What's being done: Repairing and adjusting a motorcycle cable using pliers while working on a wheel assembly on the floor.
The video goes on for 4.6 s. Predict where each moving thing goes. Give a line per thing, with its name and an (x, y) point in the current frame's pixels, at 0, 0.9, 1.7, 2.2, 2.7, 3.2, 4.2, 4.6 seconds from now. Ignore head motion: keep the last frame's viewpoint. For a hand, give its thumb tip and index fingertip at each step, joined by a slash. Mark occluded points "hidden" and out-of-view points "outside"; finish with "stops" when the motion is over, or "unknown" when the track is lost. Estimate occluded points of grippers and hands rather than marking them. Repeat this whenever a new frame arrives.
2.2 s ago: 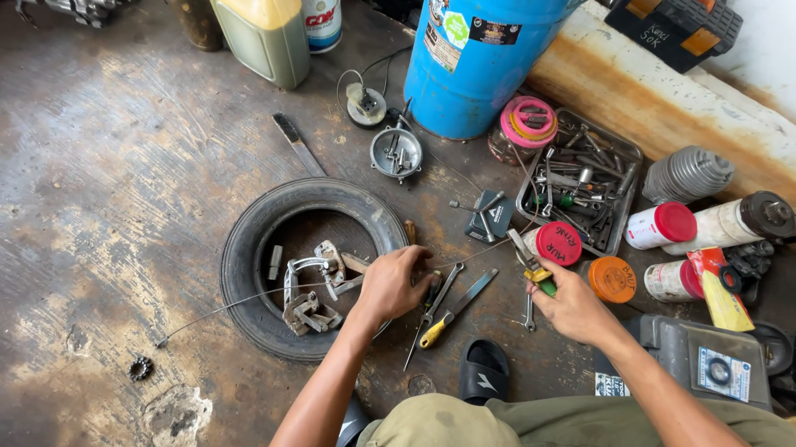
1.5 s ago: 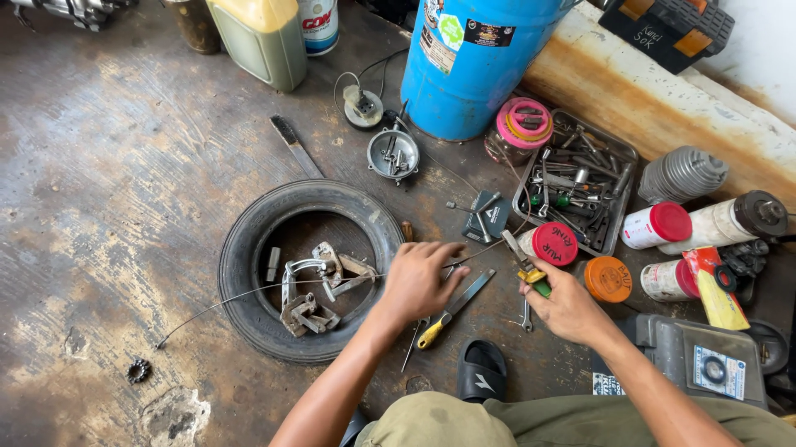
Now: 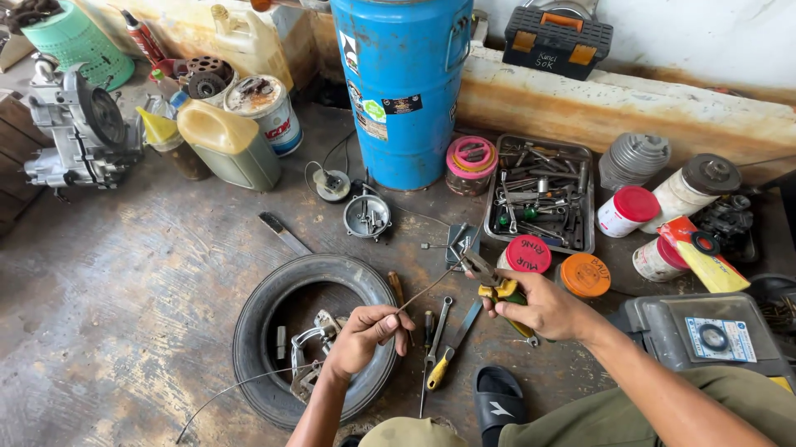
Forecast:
yellow and green handled pliers: (498, 289) (502, 305) (481, 308) (488, 293) (480, 310) (480, 304) (475, 303) (480, 296)
left hand: (398, 318)/(412, 327) (396, 308)/(404, 309) (404, 321)/(416, 327) (420, 313)/(422, 321) (411, 305)/(417, 306) (412, 310)/(421, 313) (423, 303)/(428, 306) (428, 303)/(430, 303)
right hand: (503, 311)/(471, 279) (507, 321)/(488, 318) (485, 327)/(462, 310) (490, 307)/(478, 271) (488, 332)/(467, 316) (486, 324)/(464, 313) (478, 327)/(460, 292) (481, 314)/(467, 277)

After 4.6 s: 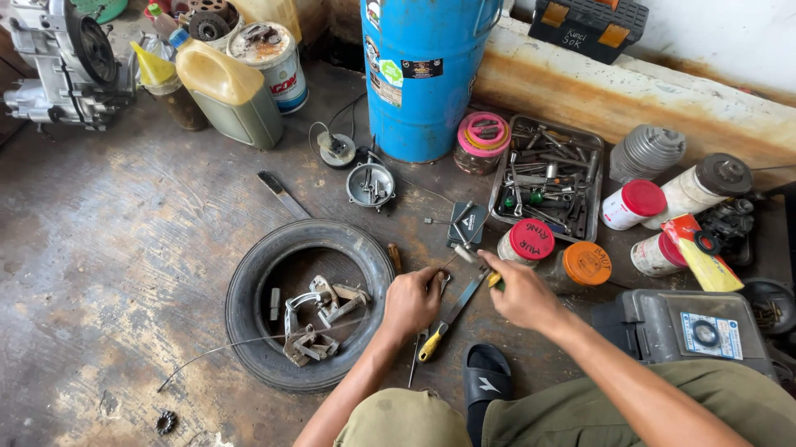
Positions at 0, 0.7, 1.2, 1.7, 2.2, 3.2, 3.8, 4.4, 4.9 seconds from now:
thin steel motorcycle cable: (413, 291) (412, 279) (412, 280) (415, 284) (416, 280) (423, 274) (421, 270) (418, 274) (417, 275)
left hand: (440, 278)/(442, 279) (432, 275)/(442, 271) (432, 278)/(440, 275) (434, 281)/(441, 279) (427, 283)/(436, 282) (448, 253)/(454, 254) (448, 258)/(453, 265) (444, 262)/(449, 271) (441, 264)/(448, 275)
right hand: (492, 294)/(480, 256) (492, 304)/(473, 273) (494, 308)/(475, 278) (495, 287)/(483, 251) (510, 294)/(486, 268) (497, 287)/(486, 249) (506, 295)/(488, 259) (510, 289)/(487, 260) (508, 286)/(490, 247)

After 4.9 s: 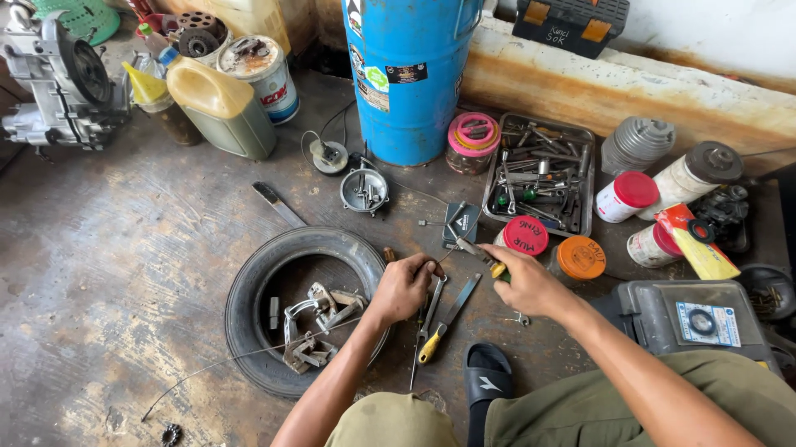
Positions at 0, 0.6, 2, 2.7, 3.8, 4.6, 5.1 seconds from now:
yellow and green handled pliers: (496, 267) (494, 271) (485, 272) (475, 282) (471, 282) (476, 279) (483, 275)
thin steel motorcycle cable: (408, 278) (400, 258) (392, 281) stops
left hand: (431, 266)/(438, 276) (421, 239)/(439, 240) (415, 271)/(420, 298) (422, 275)/(420, 272) (407, 280)/(412, 281) (416, 277)/(419, 290) (406, 274)/(414, 287)
right hand: (500, 285)/(481, 246) (502, 295)/(482, 281) (493, 291)/(471, 254) (482, 304)/(471, 302) (479, 301)/(453, 275) (481, 291)/(468, 263) (485, 300)/(467, 268)

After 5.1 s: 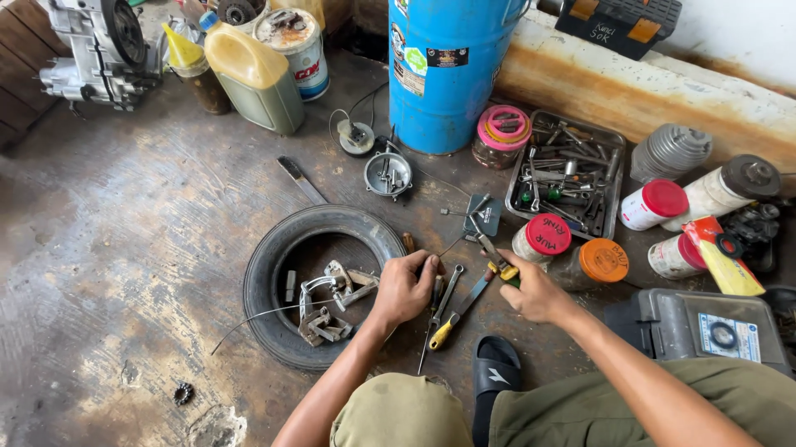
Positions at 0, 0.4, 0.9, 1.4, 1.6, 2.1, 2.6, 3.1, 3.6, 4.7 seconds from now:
thin steel motorcycle cable: (420, 268) (419, 267) (421, 267) (421, 267) (416, 260) (387, 265) (421, 254) (435, 248) stops
left hand: (433, 260)/(439, 274) (424, 263)/(431, 278) (425, 265)/(431, 281) (424, 264)/(430, 280) (425, 260)/(429, 261) (356, 274)/(359, 258) (449, 250)/(449, 237) (451, 250)/(454, 248) (450, 247)/(452, 247) (443, 253)/(444, 247)
right hand: (506, 294)/(489, 261) (501, 295)/(480, 261) (505, 293)/(483, 259) (504, 287)/(489, 258) (503, 283)/(491, 256) (498, 277)/(491, 265) (496, 290)/(484, 262) (502, 291)/(487, 258) (508, 285)/(494, 254) (523, 290)/(503, 280)

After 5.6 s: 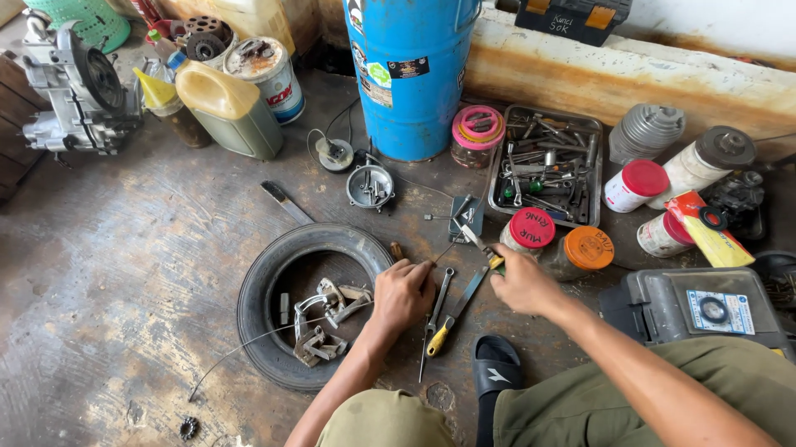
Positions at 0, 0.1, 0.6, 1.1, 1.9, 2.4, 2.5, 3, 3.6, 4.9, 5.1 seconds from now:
thin steel motorcycle cable: (418, 273) (416, 270) (412, 274) (413, 270) (411, 266) (409, 268) (408, 267) (396, 273) (423, 240) (429, 245) (429, 247)
left hand: (430, 273)/(431, 268) (426, 273)/(426, 267) (424, 274)/(427, 266) (424, 270)/(427, 263) (419, 268)/(424, 263) (417, 269)/(420, 267) (415, 267)/(421, 265) (393, 235)/(396, 215) (449, 239)/(448, 235) (454, 252)/(454, 256) (450, 252)/(449, 254)
right hand: (494, 282)/(489, 257) (494, 289)/(478, 279) (494, 294)/(474, 284) (488, 290)/(470, 273) (495, 297)/(477, 267) (498, 281)/(473, 256) (497, 280)/(477, 255) (497, 277)/(483, 258) (501, 283)/(479, 251) (484, 281)/(481, 248) (490, 282)/(484, 246)

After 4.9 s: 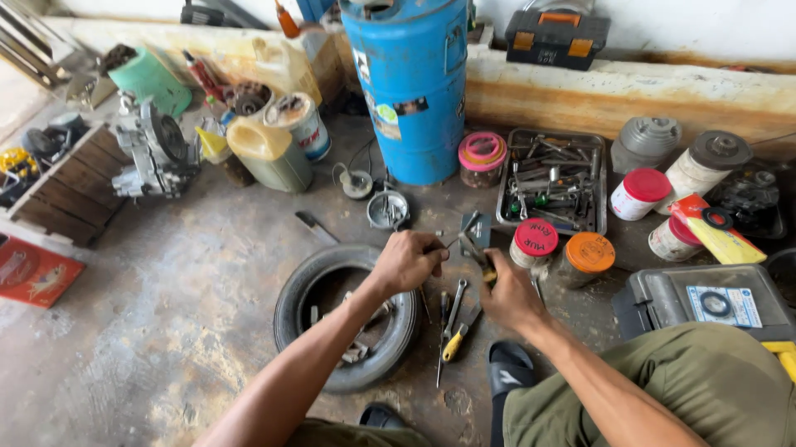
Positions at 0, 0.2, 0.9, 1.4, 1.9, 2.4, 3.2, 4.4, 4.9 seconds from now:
yellow and green handled pliers: (488, 272) (489, 270) (494, 275) (506, 272) (515, 266) (510, 261) (503, 268) stops
thin steel motorcycle cable: (425, 252) (425, 254) (412, 241) (415, 240) (413, 240) (428, 237) (441, 240) (445, 238) (437, 221)
left hand: (444, 256)/(446, 260) (441, 256)/(442, 259) (425, 245)/(427, 244) (422, 245)/(423, 245) (418, 246)/(420, 245) (459, 231)/(460, 221) (460, 235)/(463, 231) (460, 234)/(463, 232) (447, 222)/(457, 220)
right hand: (479, 283)/(475, 253) (485, 284)/(479, 252) (494, 297)/(474, 276) (500, 291)/(479, 262) (508, 283)/(493, 253) (501, 280)/(492, 264) (491, 287)/(490, 257) (496, 294)/(483, 285) (498, 292)/(487, 260)

